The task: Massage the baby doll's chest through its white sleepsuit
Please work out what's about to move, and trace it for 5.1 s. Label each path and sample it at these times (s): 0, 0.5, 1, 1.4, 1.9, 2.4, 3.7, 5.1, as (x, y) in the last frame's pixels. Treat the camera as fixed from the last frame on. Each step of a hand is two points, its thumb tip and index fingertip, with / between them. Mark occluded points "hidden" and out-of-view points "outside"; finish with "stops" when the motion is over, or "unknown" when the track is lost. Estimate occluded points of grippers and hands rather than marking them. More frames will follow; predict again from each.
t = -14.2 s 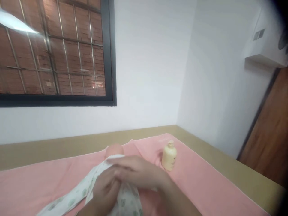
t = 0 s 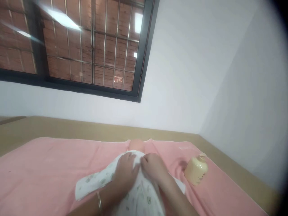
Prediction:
left hand: (136, 163)/(136, 157) (133, 160)/(133, 163) (132, 159)/(131, 164) (133, 159)/(131, 163) (132, 158)/(131, 164) (133, 158)/(131, 163) (134, 157)/(131, 162) (135, 159)/(132, 163)
right hand: (145, 158)/(144, 166) (139, 156)/(142, 163) (137, 158)/(141, 166) (139, 158)/(142, 166) (140, 155)/(143, 166) (140, 157)/(143, 166) (143, 154)/(145, 166) (142, 154)/(143, 164)

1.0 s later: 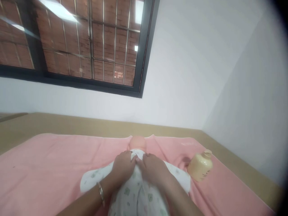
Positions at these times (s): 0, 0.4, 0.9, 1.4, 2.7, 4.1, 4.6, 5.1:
right hand: (140, 156)/(143, 163) (141, 155)/(144, 162) (143, 152)/(145, 163) (142, 154)/(145, 163) (146, 151)/(147, 162) (144, 151)/(146, 161) (144, 150)/(146, 161) (147, 152)/(147, 161)

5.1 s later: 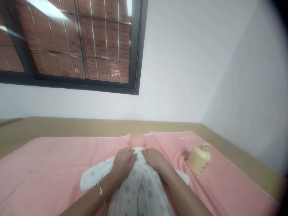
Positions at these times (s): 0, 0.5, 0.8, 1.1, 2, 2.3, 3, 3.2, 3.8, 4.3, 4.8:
right hand: (144, 150)/(145, 158) (143, 151)/(145, 158) (142, 151)/(144, 158) (141, 153)/(142, 159) (142, 149)/(143, 156) (139, 153)/(142, 156) (141, 150)/(145, 158) (141, 149)/(145, 157) (141, 149)/(145, 157) stops

